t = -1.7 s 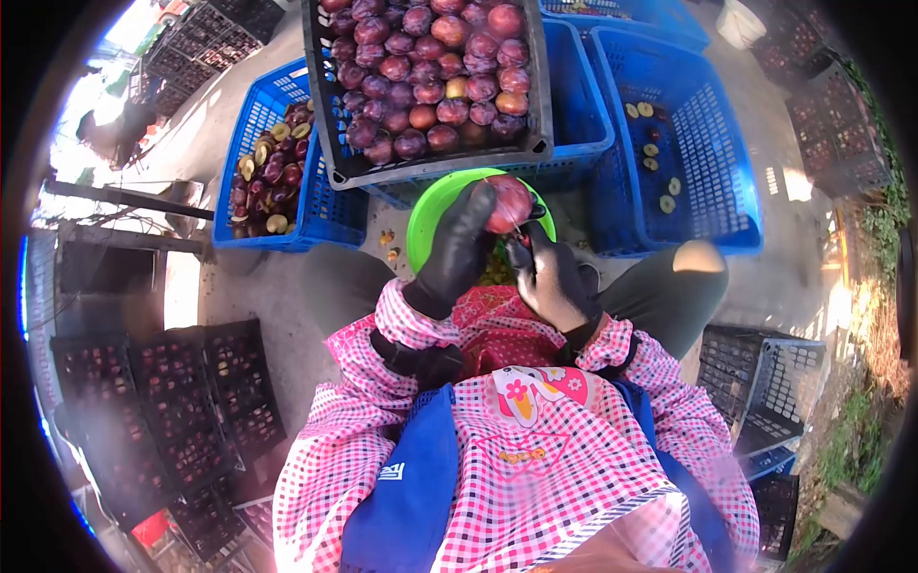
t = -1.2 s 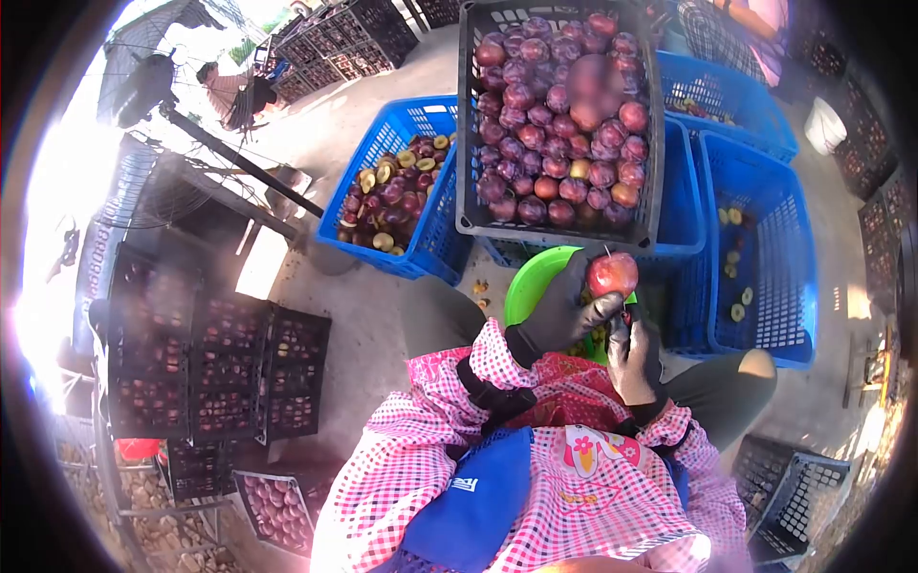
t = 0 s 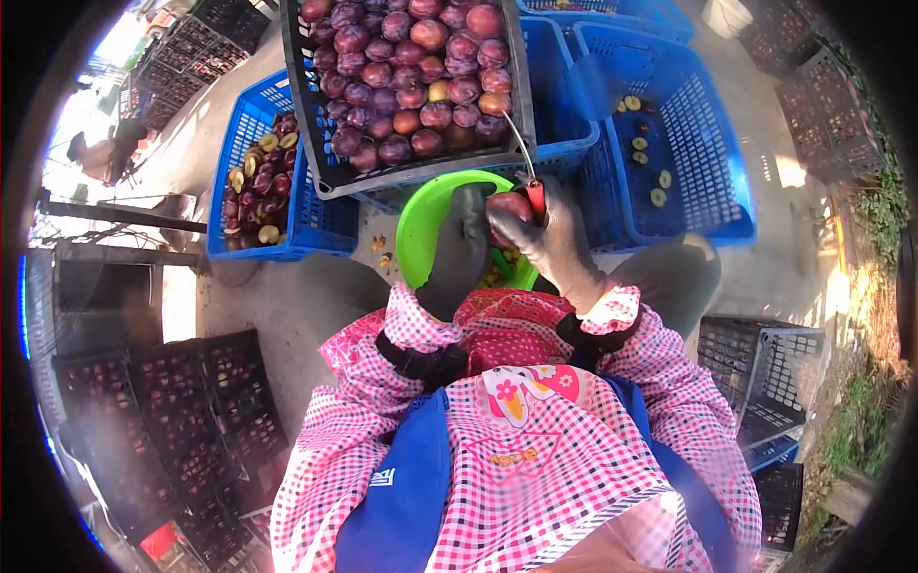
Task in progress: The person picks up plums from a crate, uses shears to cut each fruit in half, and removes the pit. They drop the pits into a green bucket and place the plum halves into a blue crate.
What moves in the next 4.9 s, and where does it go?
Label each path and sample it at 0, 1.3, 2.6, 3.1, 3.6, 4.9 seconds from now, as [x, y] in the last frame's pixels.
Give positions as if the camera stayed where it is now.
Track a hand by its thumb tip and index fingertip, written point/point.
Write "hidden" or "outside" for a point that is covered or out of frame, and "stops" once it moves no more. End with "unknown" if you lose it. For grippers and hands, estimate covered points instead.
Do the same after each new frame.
red-handled curved knife: [532, 180] [506, 190] hidden [560, 176] [748, 240] [523, 242]
red plum: [508, 212] [492, 250] hidden hidden hidden hidden
purple plum: [394, 149] [394, 149] hidden [488, 209] [529, 233] [506, 211]
left hand: [470, 193]/[500, 194] [521, 259]/[501, 217] [421, 144]/[423, 131] [462, 196]/[505, 193] [498, 220]/[535, 221] [478, 205]/[512, 192]
right hand: [485, 227]/[516, 185] [492, 226]/[499, 195] [792, 80]/[792, 76] [563, 192]/[545, 186] [722, 247]/[716, 235] [517, 260]/[528, 251]

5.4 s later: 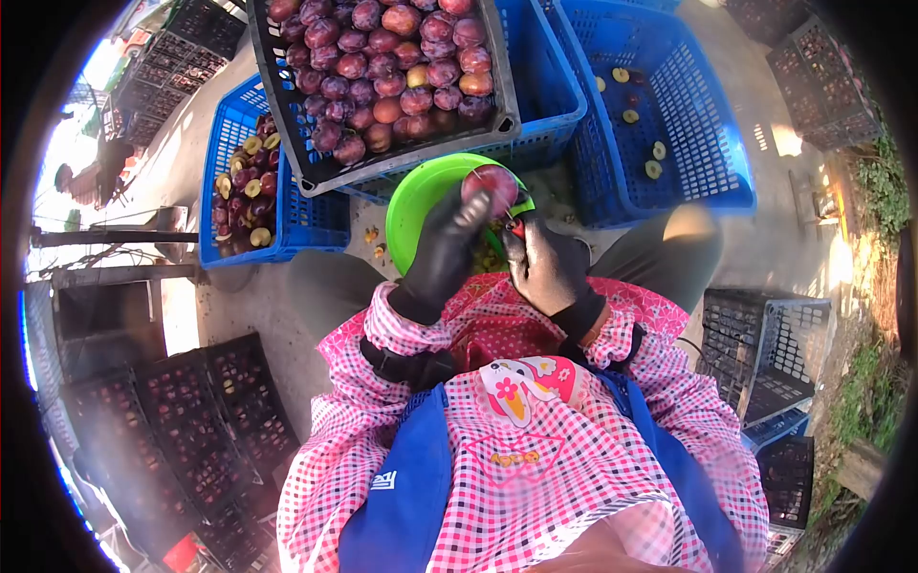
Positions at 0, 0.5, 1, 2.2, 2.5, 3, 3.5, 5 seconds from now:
red-handled curved knife: [514, 222] [506, 214] [507, 171] [508, 168] [488, 218] [506, 198] [677, 95] [509, 195]
purple plum: [489, 191] [482, 190] [495, 198] [495, 200] [506, 235] [478, 237] [216, 184] hidden
reddish-purple plum: [327, 136] [327, 136] [327, 136] [327, 136] [327, 136] [327, 136] [327, 136] [485, 206]
left hand: [475, 190]/[492, 172] [486, 205]/[471, 173] [467, 190]/[487, 185] [474, 187]/[491, 186] [494, 214]/[516, 221] [465, 197]/[500, 200] [236, 148]/[222, 153] [450, 187]/[491, 192]
right hand: [510, 244]/[520, 226] [502, 235]/[514, 226] [480, 219]/[497, 171] [486, 193]/[506, 176] [488, 255]/[505, 217] [493, 220]/[493, 186] [638, 98]/[659, 84] [509, 217]/[518, 213]

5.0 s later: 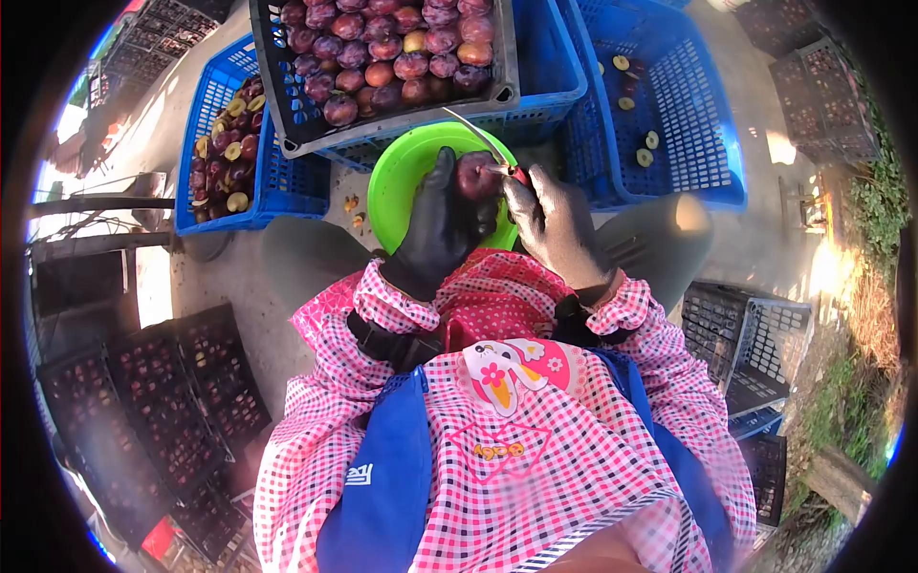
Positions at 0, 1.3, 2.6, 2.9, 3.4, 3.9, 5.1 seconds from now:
red-handled curved knife: [506, 165] [529, 143] [493, 188] [495, 185] [500, 174] [499, 161] [511, 120]
reddish-purple plum: [478, 176] [490, 169] [470, 163] [482, 163] [480, 148] [459, 130] [493, 193]
left hand: [443, 153]/[486, 161] [463, 143]/[503, 159] [469, 165]/[479, 153] [459, 159]/[483, 156] [487, 165]/[476, 123] [456, 141]/[455, 116] [489, 179]/[511, 193]
right hand: [505, 188]/[514, 185] [499, 173]/[505, 166] [488, 203]/[503, 196] [485, 199]/[501, 186] [495, 206]/[504, 179] [498, 184]/[508, 184] [503, 153]/[489, 141]

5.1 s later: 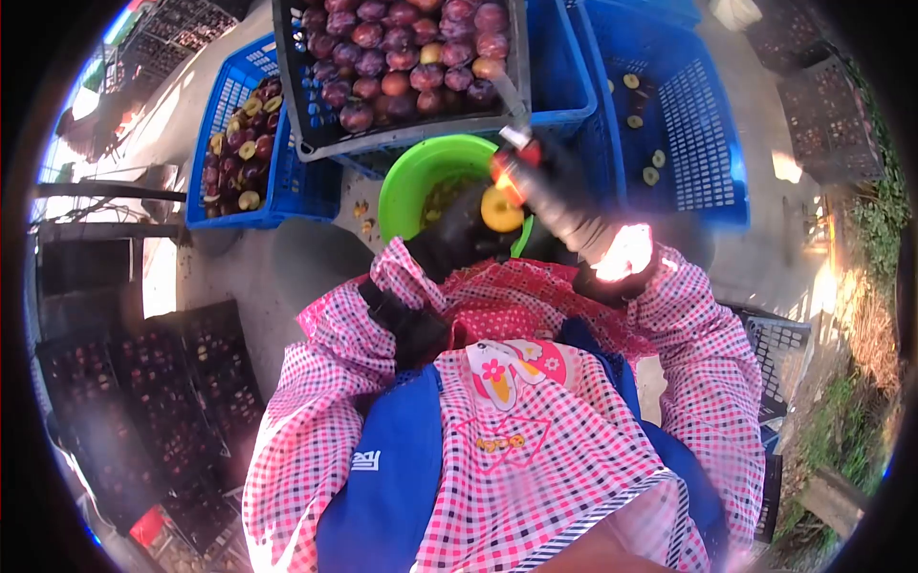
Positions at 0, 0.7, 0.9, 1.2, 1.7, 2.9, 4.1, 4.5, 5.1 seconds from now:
red-handled curved knife: [522, 136] [590, 108] [595, 112] [618, 120] [534, 150] [536, 128] [509, 168] [548, 128] [505, 170]
reddish-purple plum: [502, 205] [495, 179] [503, 180] [504, 187] [369, 128] hidden hidden hidden hidden
dark purple plum: hidden hidden hidden hidden hidden [480, 145] [495, 160] [488, 121] [481, 144]
left hand: [499, 191]/[519, 206] [487, 195]/[500, 165] [486, 190]/[504, 163] [489, 197]/[509, 173] [339, 149]/[361, 129] [465, 147]/[480, 118] [492, 152]/[509, 155] [458, 136]/[480, 115] [464, 144]/[480, 124]
right hand: [513, 167]/[501, 155] [598, 134]/[562, 127] [599, 140]/[572, 129] [585, 133]/[606, 125] [506, 178]/[521, 166] [531, 150]/[522, 153] [508, 191]/[510, 162] [562, 157]/[524, 173] [505, 195]/[519, 196]

